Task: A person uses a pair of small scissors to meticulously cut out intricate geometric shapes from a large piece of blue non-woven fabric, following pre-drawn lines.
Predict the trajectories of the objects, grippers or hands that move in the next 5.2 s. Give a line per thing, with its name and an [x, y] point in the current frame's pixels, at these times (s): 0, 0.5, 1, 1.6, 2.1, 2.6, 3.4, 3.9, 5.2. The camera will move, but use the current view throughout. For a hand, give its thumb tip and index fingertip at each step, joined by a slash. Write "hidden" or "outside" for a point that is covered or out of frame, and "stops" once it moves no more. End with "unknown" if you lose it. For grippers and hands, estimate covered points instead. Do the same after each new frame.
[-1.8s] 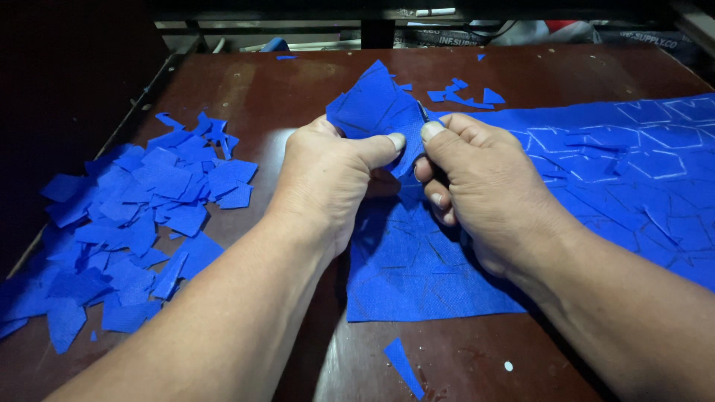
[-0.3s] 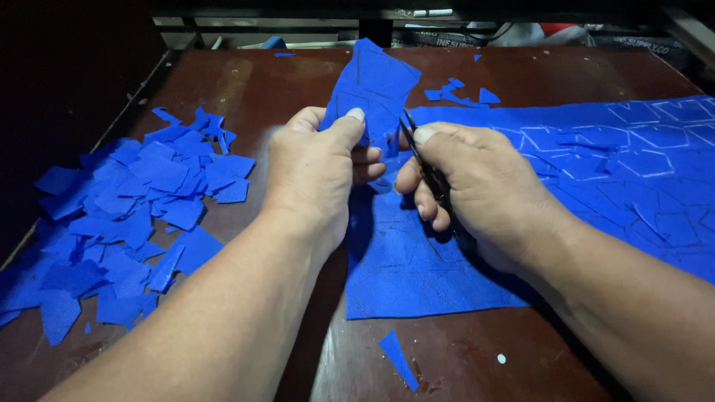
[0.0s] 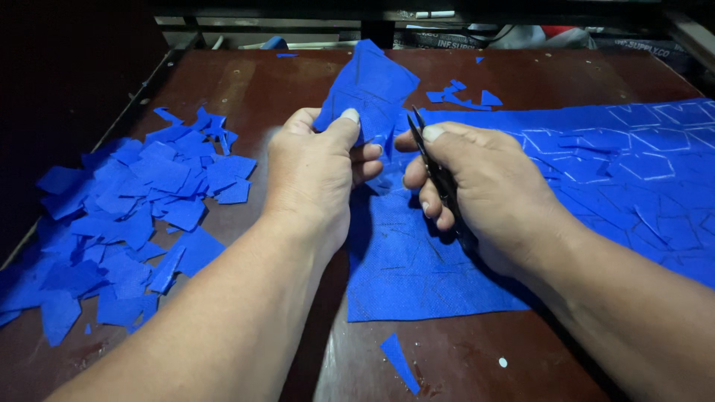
small black scissors: [438, 176] [423, 176] [423, 175] [426, 175] [416, 156] [416, 156] [418, 158] [434, 178] [432, 170]
small blue fabric piece with drawn lines: [369, 93] [379, 94] [375, 90] [385, 96] [392, 96] [392, 96] [396, 102] [381, 106] [407, 113]
left hand: [354, 111]/[348, 118] [370, 120]/[353, 117] [370, 115]/[353, 118] [381, 123]/[361, 121] [387, 127]/[367, 121] [387, 126]/[367, 123] [390, 131]/[372, 125] [367, 120]/[350, 127] [402, 131]/[389, 144]
right hand: [425, 130]/[396, 145] [408, 137]/[385, 159] [411, 135]/[383, 163] [411, 134]/[389, 161] [411, 136]/[393, 161] [412, 137]/[392, 159] [411, 135]/[416, 172] [417, 135]/[392, 159] [420, 129]/[414, 164]

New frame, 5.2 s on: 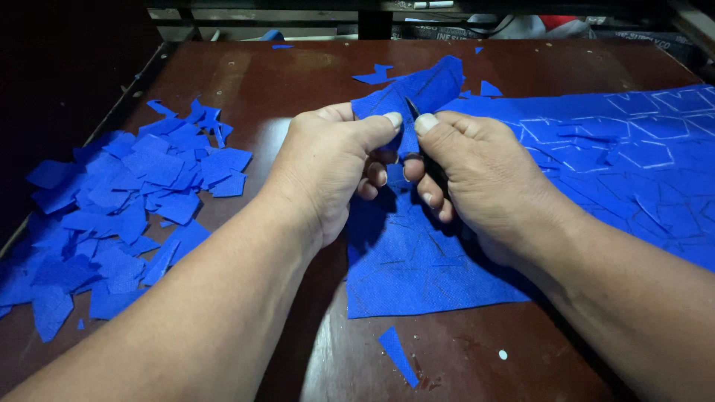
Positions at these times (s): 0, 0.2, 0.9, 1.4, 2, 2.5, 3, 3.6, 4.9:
small black scissors: [431, 160] [431, 159] [432, 156] [431, 157] [452, 165] [434, 169] [420, 164] [413, 167] [436, 167]
small blue fabric piece with drawn lines: [404, 100] [404, 100] [401, 115] [400, 113] [371, 102] [374, 102] [373, 95] [380, 95] [370, 99]
left hand: [400, 120]/[387, 133] [400, 123]/[385, 135] [405, 139]/[394, 142] [402, 136]/[387, 144] [389, 131]/[385, 122] [379, 112]/[373, 113] [377, 108]/[366, 107] [371, 100]/[364, 99] [386, 114]/[360, 112]
right hand: [418, 117]/[412, 154] [418, 118]/[420, 152] [419, 112]/[416, 164] [416, 112]/[415, 167] [442, 108]/[409, 124] [420, 124]/[395, 147] [405, 131]/[385, 157] [397, 143]/[387, 166] [422, 123]/[398, 148]

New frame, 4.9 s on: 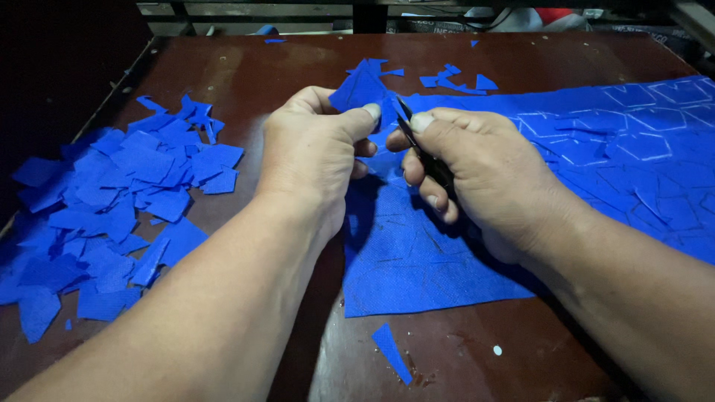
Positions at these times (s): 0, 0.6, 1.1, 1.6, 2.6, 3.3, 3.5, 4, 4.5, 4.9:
small black scissors: [430, 161] [428, 161] [424, 157] [423, 156] [430, 157] [427, 160] [428, 161] [428, 161] [418, 158] [412, 158]
small blue fabric piece with drawn lines: [363, 93] [370, 100] [375, 103] [375, 110] [365, 111] [363, 110] [360, 109] [359, 109] [363, 107] [370, 111]
left hand: [379, 108]/[353, 106] [374, 107]/[353, 107] [380, 108]/[365, 107] [380, 122]/[376, 110] [374, 113]/[368, 113] [368, 108]/[368, 108] [365, 107]/[363, 107] [367, 110]/[370, 111] [373, 115]/[369, 112] [374, 125]/[363, 98]
right hand: [415, 116]/[392, 142] [417, 116]/[392, 140] [411, 113]/[391, 141] [408, 114]/[393, 141] [418, 111]/[391, 134] [414, 116]/[391, 140] [414, 116]/[388, 139] [415, 118]/[395, 143] [404, 125]/[406, 163] [400, 130]/[403, 168]

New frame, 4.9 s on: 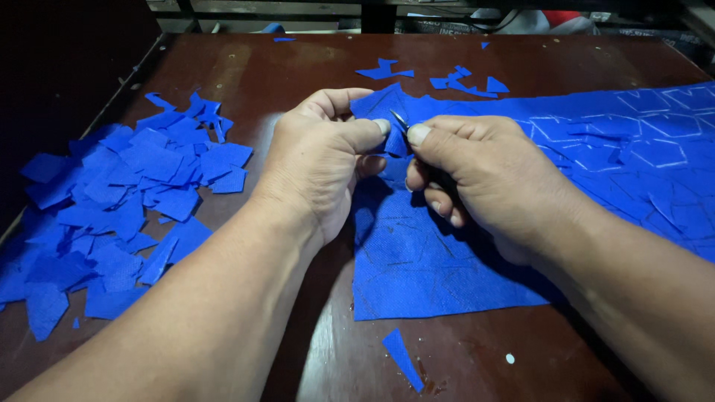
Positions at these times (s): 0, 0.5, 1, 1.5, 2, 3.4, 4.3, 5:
small black scissors: [425, 161] [423, 158] [421, 160] [437, 161] [433, 159] [459, 163] [427, 158] [429, 156]
small blue fabric piece with drawn lines: [382, 112] [380, 108] [372, 104] [365, 99] [375, 105] [378, 111] [383, 113] [387, 117]
left hand: [386, 126]/[375, 98] [383, 108]/[368, 102] [377, 104]/[362, 103] [379, 110]/[368, 97] [388, 121]/[384, 107] [392, 119]/[382, 119] [386, 123]/[385, 116] [393, 120]/[392, 119]
right hand: [412, 132]/[415, 171] [410, 129]/[415, 163] [407, 131]/[402, 162] [423, 118]/[406, 144] [418, 120]/[399, 145] [455, 113]/[440, 120] [413, 126]/[410, 155] [418, 127]/[412, 148]

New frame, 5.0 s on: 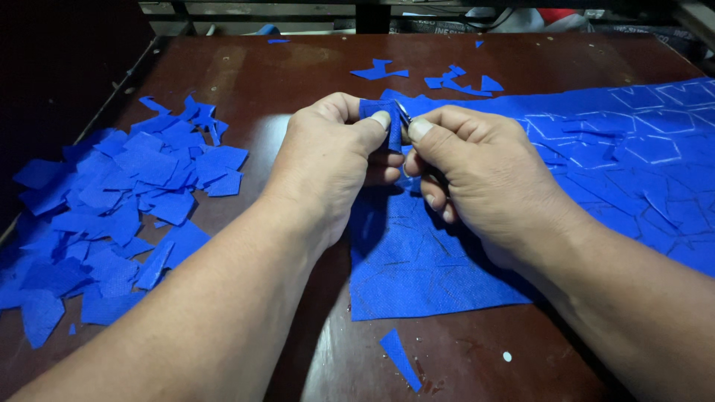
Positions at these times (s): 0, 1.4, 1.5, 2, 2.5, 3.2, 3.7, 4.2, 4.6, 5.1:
small blue fabric piece with drawn lines: [381, 117] [368, 109] [365, 106] [381, 115] [374, 110] [376, 110] [383, 112] [384, 112] [384, 113] [386, 117]
left hand: [387, 121]/[386, 120] [386, 122]/[371, 105] [384, 117]/[371, 114] [391, 139]/[375, 127] [389, 119]/[369, 115] [385, 102]/[365, 121] [395, 105]/[373, 119] [395, 106]/[377, 119] [394, 106]/[376, 119] [400, 111]/[377, 125]
right hand: [412, 127]/[407, 149] [422, 119]/[413, 146] [415, 120]/[414, 164] [411, 127]/[410, 156] [420, 122]/[404, 145] [408, 131]/[410, 166] [413, 126]/[415, 157] stops

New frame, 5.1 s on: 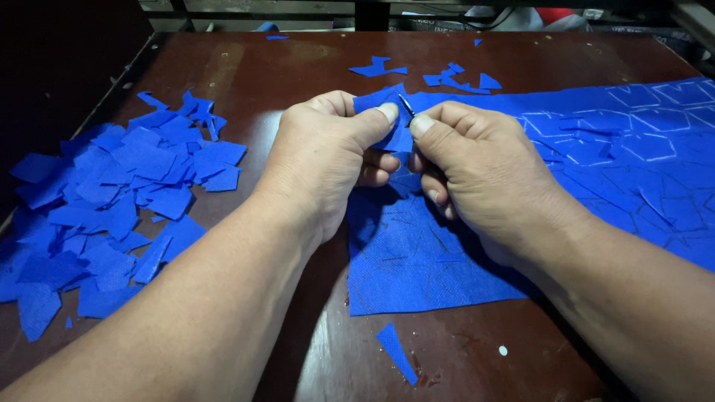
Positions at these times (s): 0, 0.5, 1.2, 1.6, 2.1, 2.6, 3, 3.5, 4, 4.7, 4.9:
small black scissors: [423, 147] [424, 146] [447, 133] [450, 155] [418, 151] [420, 149] [420, 150] [422, 149] [423, 146] [458, 141] [458, 145]
small blue fabric piece with drawn lines: [384, 113] [387, 117] [407, 133] [385, 106] [372, 99] [377, 102] [376, 103] [383, 109] [387, 113] [405, 121] [398, 117]
left hand: [398, 106]/[376, 121] [402, 109]/[377, 125] [402, 154]/[412, 136] [372, 99]/[368, 110] [364, 92]/[353, 105] [373, 97]/[364, 109] [378, 103]/[369, 108] [389, 106]/[380, 114] [395, 114]/[386, 120] [412, 133]/[400, 127] [406, 122]/[375, 130]
right hand: [413, 121]/[412, 147] [414, 120]/[417, 147] [417, 109]/[423, 128] [440, 97]/[412, 118] [404, 124]/[388, 147] [408, 128]/[392, 147] [406, 126]/[393, 146] [408, 123]/[408, 153] [408, 120]/[416, 154] [420, 133]/[432, 129] [422, 122]/[428, 140]

